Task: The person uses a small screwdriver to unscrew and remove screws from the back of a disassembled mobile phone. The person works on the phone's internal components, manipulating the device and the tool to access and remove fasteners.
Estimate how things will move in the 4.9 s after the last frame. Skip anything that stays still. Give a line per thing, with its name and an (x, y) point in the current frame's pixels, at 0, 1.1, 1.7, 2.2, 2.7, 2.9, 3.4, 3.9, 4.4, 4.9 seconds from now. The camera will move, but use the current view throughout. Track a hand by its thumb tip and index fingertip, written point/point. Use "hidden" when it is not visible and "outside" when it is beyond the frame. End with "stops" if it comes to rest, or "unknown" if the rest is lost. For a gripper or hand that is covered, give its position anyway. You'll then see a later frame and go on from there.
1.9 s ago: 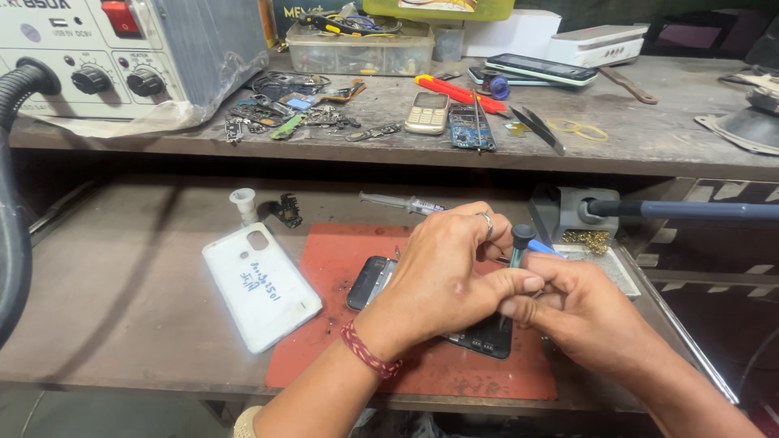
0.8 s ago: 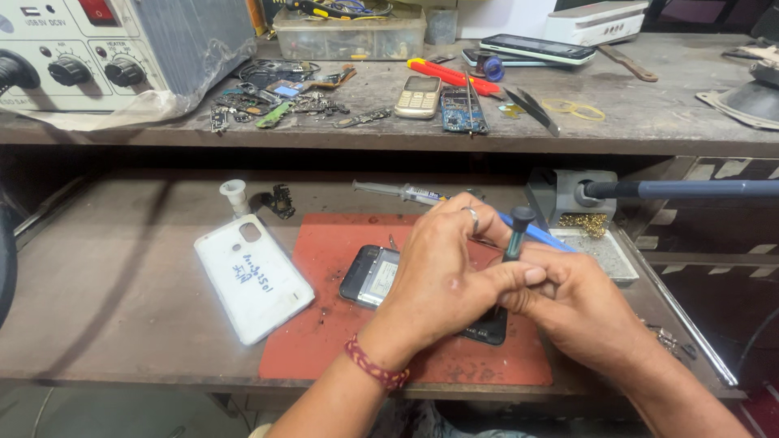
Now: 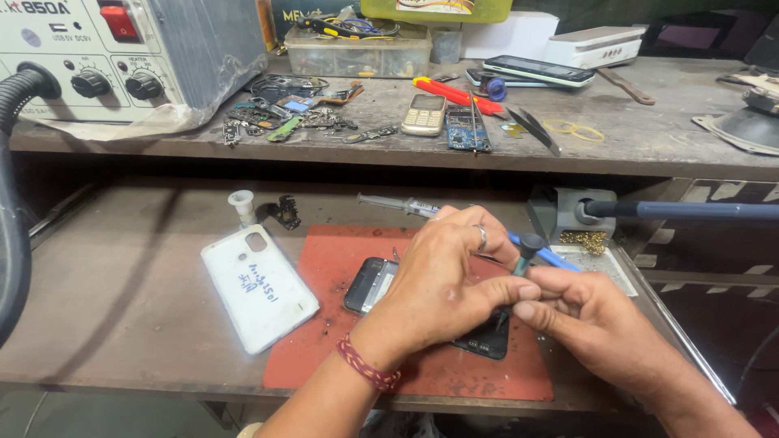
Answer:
small teal and black screwdriver: (517, 273) (490, 267) (510, 271) (515, 272) (505, 266) (511, 261) (517, 264) (518, 272) (520, 269) (513, 272)
left hand: (529, 293)/(507, 269) (519, 288)/(488, 271) (517, 272)/(520, 256) (534, 289)/(523, 271) (543, 285)/(483, 271) (530, 269)/(498, 256) (517, 267)/(522, 260) (534, 289)/(507, 261) (514, 272)/(527, 235) (515, 264)/(515, 262)
right hand: (523, 312)/(496, 293) (502, 291)/(477, 276) (509, 302)/(492, 295) (517, 299)/(508, 309) (501, 307)/(513, 300) (511, 305)/(499, 300) (518, 303)/(510, 319) (514, 311)/(529, 299) (519, 299)/(497, 249) (516, 293)/(491, 287)

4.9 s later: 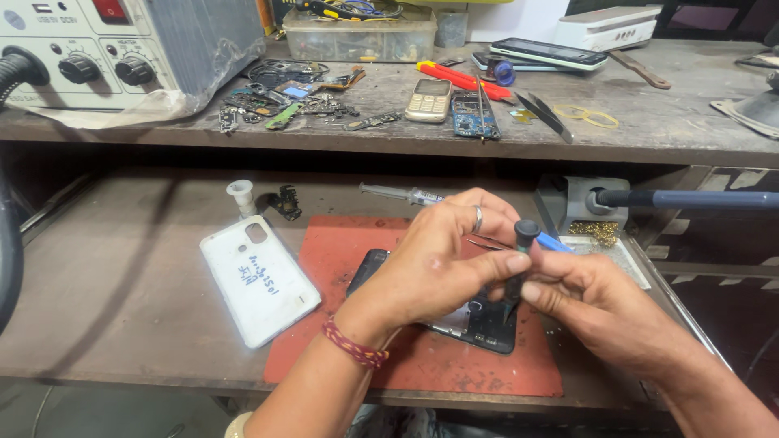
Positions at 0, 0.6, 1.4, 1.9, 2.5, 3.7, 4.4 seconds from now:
small teal and black screwdriver: (517, 268) (519, 264) (548, 259) (555, 266) (598, 256) (590, 242) (569, 247)
black disassembled smartphone: (431, 303) (431, 303) (434, 305) (431, 308) (420, 301) (429, 271) (430, 274)
left hand: (520, 260)/(520, 257) (538, 261)/(501, 252) (482, 329)/(503, 289) (473, 354)/(492, 293) (475, 318)/(519, 274) (472, 283)/(501, 248) (479, 288)/(504, 244)
right hand: (520, 289)/(494, 283) (516, 292)/(505, 277) (547, 281)/(520, 249) (554, 294)/(525, 260) (590, 283)/(566, 241) (582, 265)/(561, 229) (561, 273)/(545, 242)

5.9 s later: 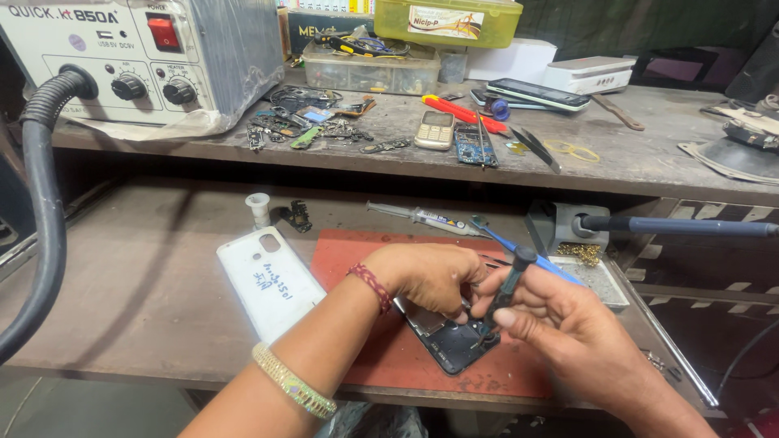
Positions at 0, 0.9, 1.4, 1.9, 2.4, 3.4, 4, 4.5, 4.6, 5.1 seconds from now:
small teal and black screwdriver: (505, 292) (490, 303) (476, 309) (480, 313) (511, 297) (466, 305) (482, 300) (481, 301) (481, 304) (473, 297)
left hand: (456, 323)/(471, 311) (457, 288)/(490, 271) (480, 280)/(516, 277) (493, 300)/(505, 291) (526, 322)/(497, 293) (482, 327)/(439, 303) (500, 335)/(440, 312) (485, 308)/(481, 307) (488, 315)/(472, 300) (502, 317)/(444, 298)
right hand: (499, 316)/(481, 292) (485, 328)/(468, 316) (470, 336)/(461, 323) (478, 334)/(460, 314) (485, 340)/(487, 331) (469, 317)/(487, 333) (479, 321)/(479, 326) (484, 323)/(465, 307) (480, 322)/(482, 313) (473, 322)/(474, 320)

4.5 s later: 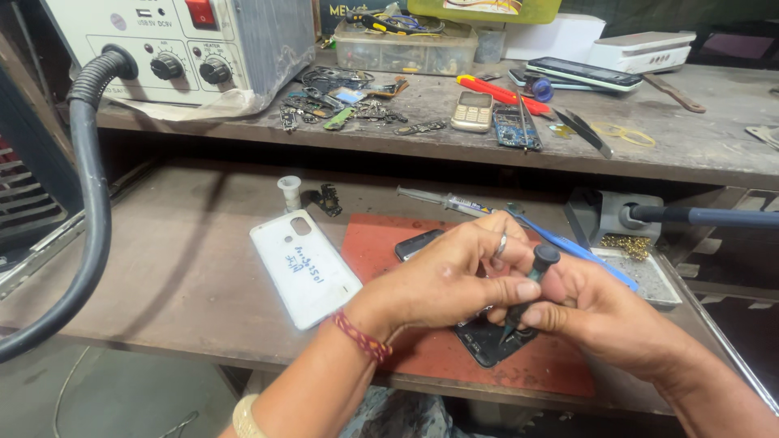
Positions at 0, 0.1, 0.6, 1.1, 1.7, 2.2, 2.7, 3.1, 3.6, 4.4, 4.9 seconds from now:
small teal and black screwdriver: (526, 290) (526, 293) (517, 285) (521, 294) (514, 288) (511, 295) (518, 286) (519, 281) (520, 290) (529, 292) (511, 287)
left hand: (533, 298)/(527, 296) (537, 305)/(519, 288) (554, 306)/(489, 284) (530, 316)/(530, 289) (556, 321)/(484, 288) (514, 303)/(517, 298) (544, 306)/(492, 285) (519, 285)/(523, 260) (535, 316)/(512, 291) (549, 307)/(551, 292) (559, 312)/(474, 288)
right hand: (528, 314)/(507, 296) (522, 312)/(523, 303) (514, 312)/(514, 310) (520, 301)/(490, 260) (516, 316)/(514, 320) (516, 314)/(484, 292) (515, 330)/(499, 307) (514, 316)/(489, 296) (523, 322)/(510, 307) (527, 319)/(520, 302) (508, 325)/(500, 317)

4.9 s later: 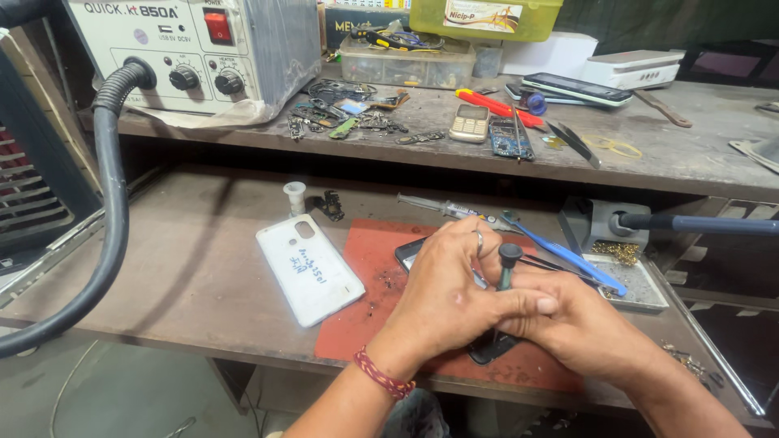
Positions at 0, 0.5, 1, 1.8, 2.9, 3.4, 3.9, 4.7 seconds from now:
left hand: (546, 308)/(468, 286) (511, 296)/(531, 294) (541, 314)/(460, 281) (513, 310)/(475, 286) (526, 306)/(490, 267) (524, 300)/(520, 294) (529, 295)/(480, 283) (531, 290)/(483, 283)
right hand: (500, 323)/(493, 316) (504, 318)/(474, 274) (496, 337)/(498, 326) (494, 336)/(510, 331) (507, 339)/(496, 325) (504, 323)/(487, 303) (491, 321)/(515, 322) (498, 327)/(491, 321)

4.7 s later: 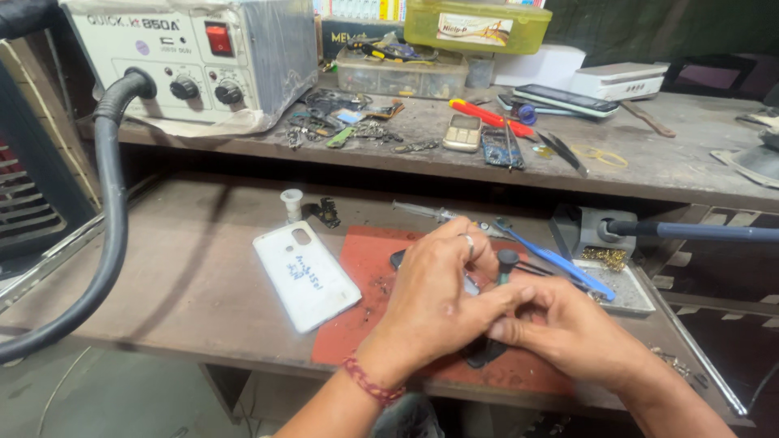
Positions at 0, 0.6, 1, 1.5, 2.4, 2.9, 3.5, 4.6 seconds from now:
small teal and black screwdriver: (502, 282) (510, 307) (508, 273) (495, 292) (504, 283) (520, 279) (526, 284) (571, 256)
black disassembled smartphone: (454, 304) (454, 304) (454, 304) (454, 304) (454, 304) (454, 304) (462, 307) (449, 280)
left hand: (523, 292)/(478, 285) (523, 293)/(529, 279) (528, 281)/(490, 270) (514, 287)/(502, 260) (523, 288)/(486, 279) (463, 320)/(492, 289) (441, 347)/(503, 303) (485, 279)/(499, 248)
right hand: (492, 329)/(486, 323) (508, 325)/(485, 298) (500, 332)/(492, 315) (497, 310)/(481, 298) (499, 310)/(486, 301) (522, 303)/(504, 279) (523, 309)/(511, 282) (557, 275)/(549, 258)

